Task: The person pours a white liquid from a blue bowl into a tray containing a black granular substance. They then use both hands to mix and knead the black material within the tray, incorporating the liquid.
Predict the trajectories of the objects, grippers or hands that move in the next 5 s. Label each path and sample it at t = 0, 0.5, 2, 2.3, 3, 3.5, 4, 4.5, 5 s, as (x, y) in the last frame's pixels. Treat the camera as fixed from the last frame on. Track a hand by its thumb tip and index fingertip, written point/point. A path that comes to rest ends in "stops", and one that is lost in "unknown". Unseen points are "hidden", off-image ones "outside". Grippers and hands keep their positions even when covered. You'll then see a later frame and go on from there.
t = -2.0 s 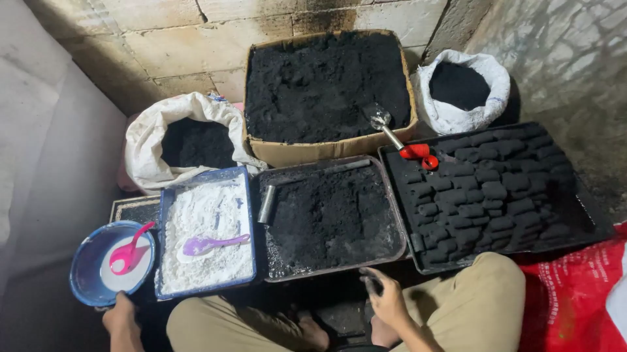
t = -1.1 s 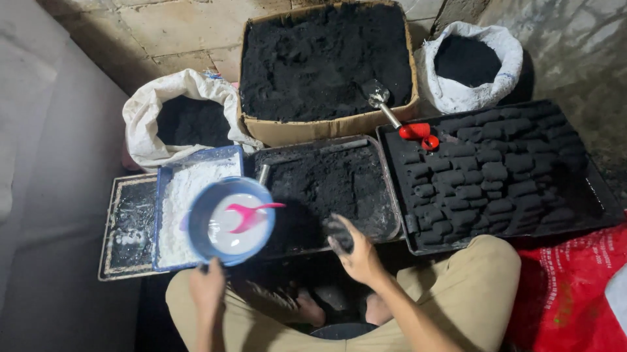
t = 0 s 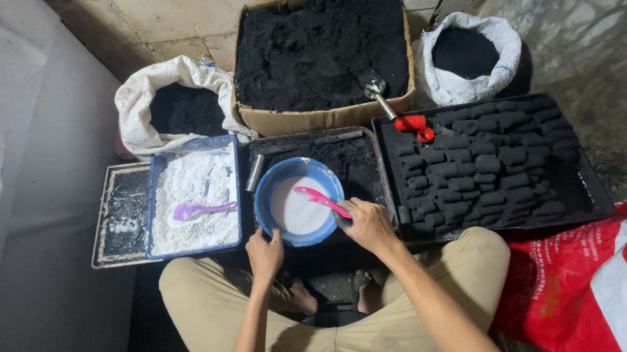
blue plastic bowl: (299, 201) (286, 188) (301, 149) (305, 142) (293, 140) (316, 144) (303, 144) (290, 153) (280, 151)
pink plastic spoon: (321, 199) (359, 165) (326, 186) (326, 180) (330, 176) (330, 174) (333, 178) (349, 163) (339, 168)
left hand: (273, 226)/(277, 233) (265, 217)/(266, 217) (279, 178)/(265, 158) (282, 169)/(267, 149) (272, 173)/(255, 149) (288, 180)/(278, 153) (274, 178)/(259, 154) (260, 168)/(252, 150) (254, 162)/(247, 141)
right hand: (333, 215)/(339, 207) (379, 191)/(377, 188) (341, 197)/(339, 200) (341, 189)/(340, 190) (342, 189)/(341, 185) (351, 193)/(348, 194) (349, 192)/(348, 191) (359, 174)/(359, 172) (347, 180)/(349, 174)

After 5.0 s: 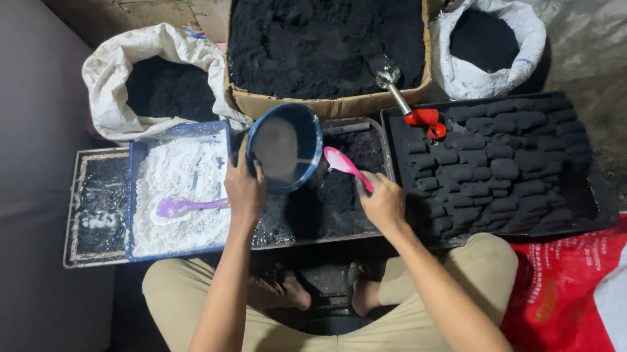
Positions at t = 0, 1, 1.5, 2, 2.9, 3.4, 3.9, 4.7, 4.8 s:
blue plastic bowl: (284, 149) (309, 135) (313, 137) (310, 134) (319, 131) (268, 127) (264, 136) (67, 201) (56, 212)
pink plastic spoon: (347, 166) (323, 152) (320, 154) (315, 164) (314, 163) (334, 169) (314, 153) (114, 185) (97, 192)
left hand: (254, 161)/(246, 135) (285, 153)/(283, 121) (281, 145)/(279, 117) (279, 143)/(278, 116) (296, 155)/(299, 128) (246, 148)/(236, 122) (227, 156)/(222, 138) (50, 245)/(41, 240) (40, 257)/(38, 249)
right hand: (357, 182)/(359, 175) (344, 174)/(336, 159) (337, 180)/(332, 162) (338, 181)/(328, 169) (330, 186)/(328, 191) (346, 186)/(345, 176) (331, 175)/(327, 161) (338, 191)/(369, 175) (323, 191)/(356, 175)

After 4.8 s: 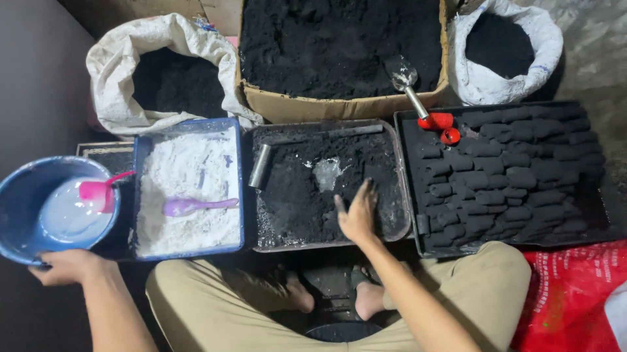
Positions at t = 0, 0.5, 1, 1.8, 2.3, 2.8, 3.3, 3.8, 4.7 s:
blue plastic bowl: (57, 210) (74, 226) (81, 223) stops
pink plastic spoon: (101, 190) (112, 205) stops
black charcoal powder mixture: (321, 188) (325, 184) (321, 185) (337, 180) (336, 176) (329, 176) (331, 171) (331, 176) (341, 180)
left hand: (37, 255)/(35, 247) (62, 265)/(52, 263) (42, 283)/(42, 314) (329, 180)/(309, 154) (320, 177)/(309, 152) (320, 179)/(309, 155) (320, 176)/(307, 152) (326, 179)/(310, 154) (346, 182)/(336, 152)
right hand: (335, 195)/(369, 180) (286, 207)/(287, 180) (328, 216)/(343, 182) (355, 173)/(368, 151) (354, 175)/(367, 152) (327, 168)/(327, 159) (332, 187)/(349, 152) (335, 192)/(350, 164) (349, 187)/(354, 164)

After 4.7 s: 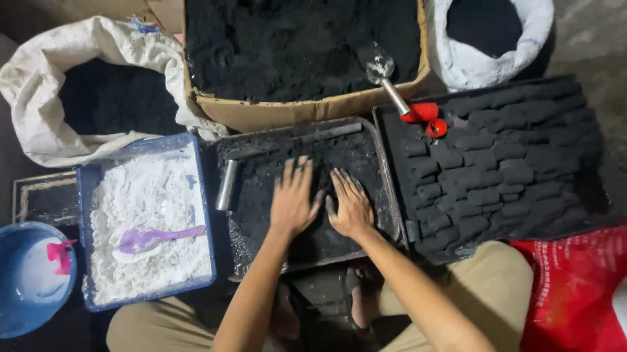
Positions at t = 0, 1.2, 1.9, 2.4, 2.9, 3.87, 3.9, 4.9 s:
left hand: (323, 195)/(309, 162) (289, 193)/(253, 172) (292, 187)/(268, 162) (290, 187)/(282, 163) (303, 192)/(282, 165) (291, 194)/(270, 172) (289, 194)/(266, 173) (292, 175)/(294, 177)
right hand: (327, 199)/(331, 172) (314, 208)/(328, 171) (317, 206)/(330, 173) (317, 205)/(330, 174) (317, 205)/(333, 170) (313, 217)/(332, 169) (313, 219)/(331, 168) (319, 202)/(331, 170)

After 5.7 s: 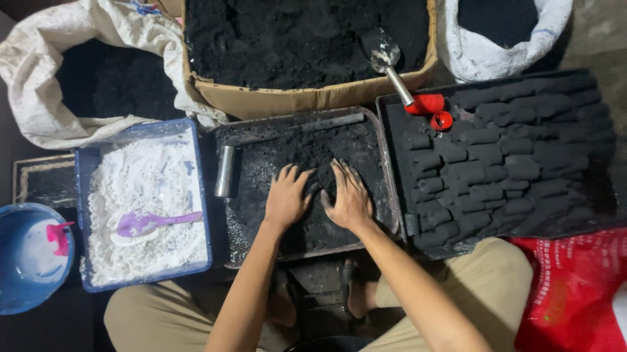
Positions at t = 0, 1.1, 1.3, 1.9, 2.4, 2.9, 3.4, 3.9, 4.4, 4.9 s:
black charcoal powder mixture: (315, 186) (296, 188) (292, 189) (287, 190) (299, 185) (304, 188) (302, 187) (304, 188) (306, 190) (305, 197)
left hand: (311, 195)/(313, 171) (288, 200)/(258, 159) (268, 199)/(263, 168) (250, 178)/(252, 163) (311, 209)/(285, 170) (293, 185)/(288, 166) (299, 174)/(293, 155) (308, 192)/(299, 166) (308, 197)/(295, 169) (311, 246)/(281, 197)
right hand: (323, 194)/(332, 163) (279, 183)/(284, 152) (285, 194)/(287, 175) (296, 192)/(284, 172) (311, 192)/(308, 158) (317, 187)/(311, 164) (307, 187)/(298, 157) (314, 194)/(302, 168) (318, 200)/(311, 169) (319, 229)/(331, 188)

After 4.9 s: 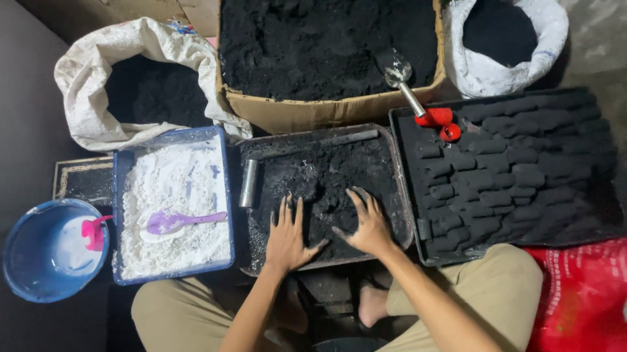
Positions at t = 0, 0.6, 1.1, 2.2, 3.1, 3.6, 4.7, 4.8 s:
black charcoal powder mixture: (323, 198) (318, 194) (318, 196) (323, 192) (336, 193) (329, 193) (313, 194) (318, 192)
left hand: (329, 245)/(301, 199) (315, 222)/(292, 181) (307, 199)/(299, 178) (316, 182)/(309, 180) (342, 193)/(337, 173) (319, 177)/(311, 179) (312, 205)/(295, 181) (313, 208)/(296, 176)
right hand: (336, 230)/(348, 191) (319, 214)/(335, 170) (330, 199)/(323, 177) (326, 192)/(331, 172) (358, 174)/(353, 163) (348, 175)/(344, 169) (324, 184)/(317, 173) (336, 180)/(334, 164)

